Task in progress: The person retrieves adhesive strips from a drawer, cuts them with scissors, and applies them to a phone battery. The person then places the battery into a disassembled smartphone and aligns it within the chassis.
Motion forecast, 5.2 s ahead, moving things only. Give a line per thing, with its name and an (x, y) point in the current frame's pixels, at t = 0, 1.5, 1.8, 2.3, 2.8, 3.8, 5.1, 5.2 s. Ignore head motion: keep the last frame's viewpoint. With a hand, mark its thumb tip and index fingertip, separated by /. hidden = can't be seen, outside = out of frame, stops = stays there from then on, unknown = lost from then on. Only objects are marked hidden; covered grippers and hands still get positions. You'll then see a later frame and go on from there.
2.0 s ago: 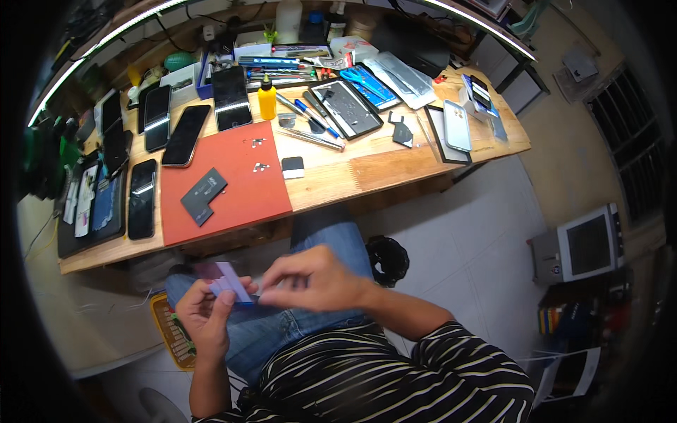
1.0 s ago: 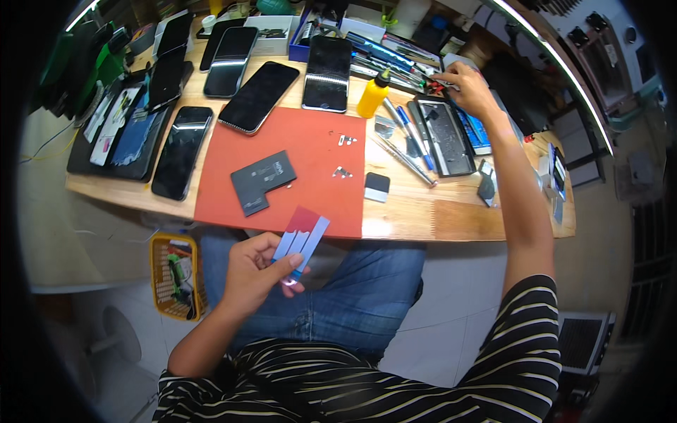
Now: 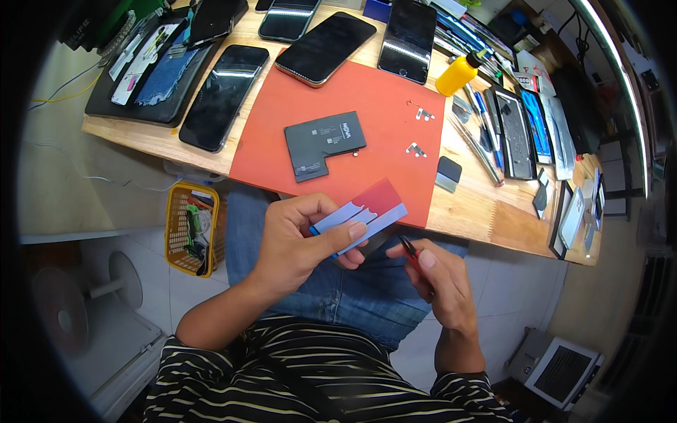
blue and pink adhesive strip sheet: (360, 217) (419, 194) (396, 202) (415, 214) (420, 228) (467, 199) stops
red thread snips: (415, 259) (481, 247) (450, 277) (438, 269) (479, 255) (484, 193) stops
left hand: (359, 226)/(347, 230) (383, 245)/(386, 208) (415, 245)/(418, 234) (423, 254)/(420, 255) (423, 263)/(422, 260) (417, 262)/(418, 244) (419, 273)/(426, 262) (413, 267)/(421, 256)
right hand: (422, 255)/(397, 259) (441, 243)/(446, 242) (447, 266)/(417, 261) (440, 275)/(416, 284) (452, 259)/(449, 252) (429, 277)/(432, 263) (412, 284)/(434, 264) (408, 277)/(429, 257)

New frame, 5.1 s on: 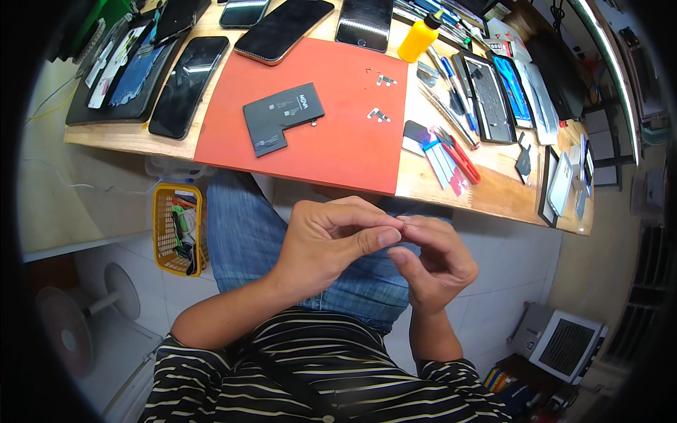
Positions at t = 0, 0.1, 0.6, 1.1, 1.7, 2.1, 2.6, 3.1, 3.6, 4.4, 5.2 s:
small pink adhesive piece: (402, 228) (397, 226) (392, 219) (392, 221) (391, 220) (391, 222) (392, 223) (385, 220) (360, 211) (315, 204) (265, 133)
left hand: (391, 237)/(399, 226) (384, 232)/(392, 219) (378, 230)/(386, 213) (380, 234)/(386, 214) (379, 232)/(386, 214) (378, 236)/(386, 216) (377, 237)/(385, 218) (371, 227)/(375, 219) (347, 218)/(346, 212) (309, 211)/(307, 206) (236, 184)/(227, 176)
right hand: (388, 251)/(408, 228) (382, 245)/(401, 221) (379, 239)/(395, 215) (379, 239)/(396, 218) (378, 242)/(395, 218) (379, 241)/(393, 219) (381, 241)/(393, 220) (375, 242)/(390, 215) (373, 225)/(374, 208) (325, 223)/(324, 198) (298, 137)/(278, 123)

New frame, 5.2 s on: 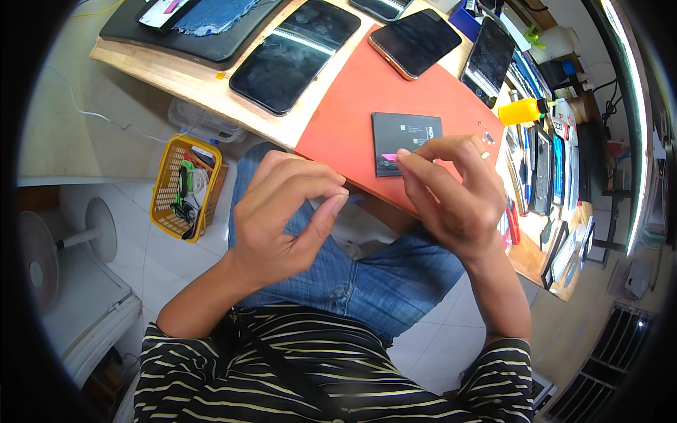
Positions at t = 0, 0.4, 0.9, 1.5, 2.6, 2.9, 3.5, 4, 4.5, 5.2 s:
blue and pink adhesive strip sheet: (502, 221) (502, 221) (502, 221) (502, 221) (502, 221) (502, 221) (502, 221) (492, 233) (490, 233) (510, 218)
red thread snips: (513, 224) (513, 224) (513, 224) (513, 224) (513, 224) (513, 224) (523, 224) (484, 299) (499, 277) (501, 282)
left hand: (336, 198)/(336, 189) (330, 191)/(328, 182) (331, 192)/(331, 184) (324, 191)/(325, 183) (329, 201)/(315, 201) (289, 189)/(295, 187) (495, 220)/(508, 187) (497, 208)/(497, 188) (502, 239)/(495, 209) (508, 223)/(498, 217)
right hand: (414, 171)/(410, 154) (413, 166)/(408, 153) (412, 168)/(406, 158) (409, 170)/(402, 161) (363, 208)/(389, 147) (474, 193)/(485, 172) (519, 234)/(522, 223) (481, 299)/(484, 287) (486, 261)/(480, 264) (513, 272)/(482, 270)

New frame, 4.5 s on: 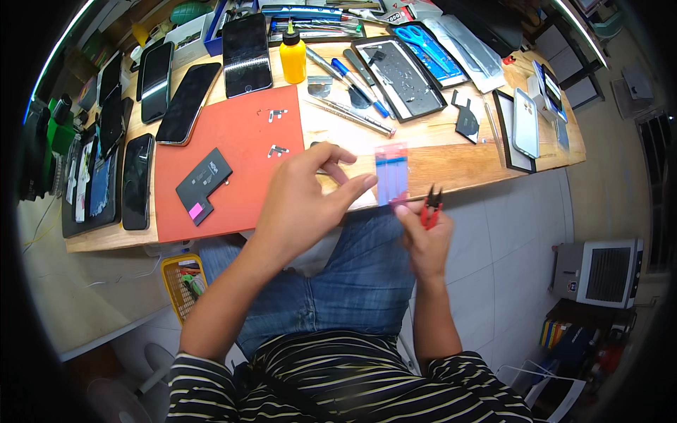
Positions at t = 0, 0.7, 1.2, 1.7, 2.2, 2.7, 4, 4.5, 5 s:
blue and pink adhesive strip sheet: (391, 176) (314, 170) (313, 178) (303, 175) (322, 172) (312, 175) (376, 146) (355, 158) (355, 158)
red thread snips: (431, 211) (368, 236) (342, 228) (341, 242) (397, 197) (358, 224) (407, 147) (382, 148) (382, 148)
small pink adhesive piece: hidden hidden hidden hidden hidden hidden (333, 220) (319, 234) (292, 245)
left hand: (369, 182)/(345, 159) (298, 181)/(303, 179) (297, 180)/(302, 177) (288, 181)/(294, 173) (310, 208)/(316, 206) (305, 209)/(304, 213) (322, 223)/(329, 219) (304, 242)/(304, 224) (279, 255)/(281, 242)
right hand: (403, 207)/(402, 213) (383, 213)/(355, 232) (341, 219)/(331, 242) (349, 234)/(334, 245) (356, 202)/(361, 195) (365, 222)/(354, 245) (390, 157)/(402, 143) (328, 230)/(318, 222) (300, 237)/(292, 227)

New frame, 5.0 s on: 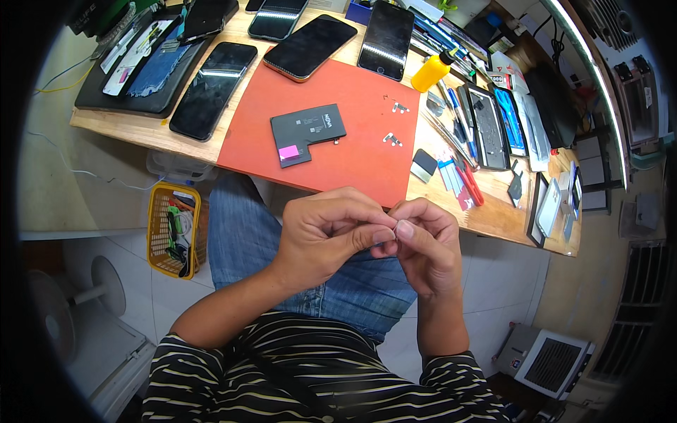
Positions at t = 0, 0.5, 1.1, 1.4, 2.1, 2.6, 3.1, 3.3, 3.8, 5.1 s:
small pink adhesive piece: (395, 229) (392, 227) (391, 227) (389, 227) (391, 226) (381, 226) (377, 226) (377, 224) (374, 224) (372, 220)
left hand: (383, 234)/(391, 223) (380, 230)/(389, 222) (381, 230)/(386, 223) (378, 232)/(383, 222) (378, 230)/(384, 223) (369, 230)/(378, 220) (366, 228)/(375, 219) (365, 224)/(376, 219) (365, 226)/(373, 218) (362, 223)/(369, 221)
right hand: (402, 225)/(393, 213) (400, 225)/(396, 214) (401, 224)/(396, 214) (398, 222)/(394, 213) (401, 224)/(394, 215) (394, 219)/(387, 207) (390, 220)/(385, 213) (391, 219)/(386, 211) (390, 218)/(384, 212) (385, 216)/(380, 211)

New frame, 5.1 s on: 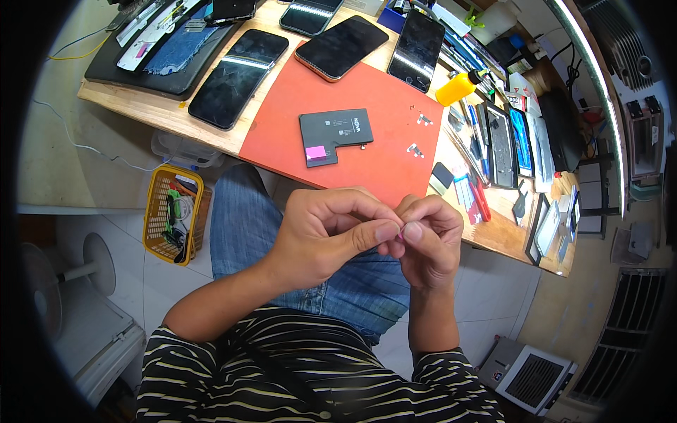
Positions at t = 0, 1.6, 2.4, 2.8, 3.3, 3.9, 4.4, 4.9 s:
small pink adhesive piece: (402, 229) (312, 128) (312, 122) stops
small black and silver scraper: (441, 178) (441, 178) (441, 178) (441, 178) (442, 194) (348, 175) (341, 173) (341, 170)
left hand: (388, 231)/(393, 229) (282, 157)/(288, 136) (281, 149)/(303, 123) (296, 159)/(309, 124) (301, 178)/(315, 148) (308, 173)/(317, 153) (309, 170)/(311, 160) (320, 171)/(314, 162)
right hand: (409, 226)/(404, 220) (317, 122)/(342, 129) (337, 106)/(357, 115) (448, 179)/(456, 183) (444, 193)/(457, 190) (354, 168)/(358, 159) (347, 166)/(353, 158) (345, 161)/(348, 156)

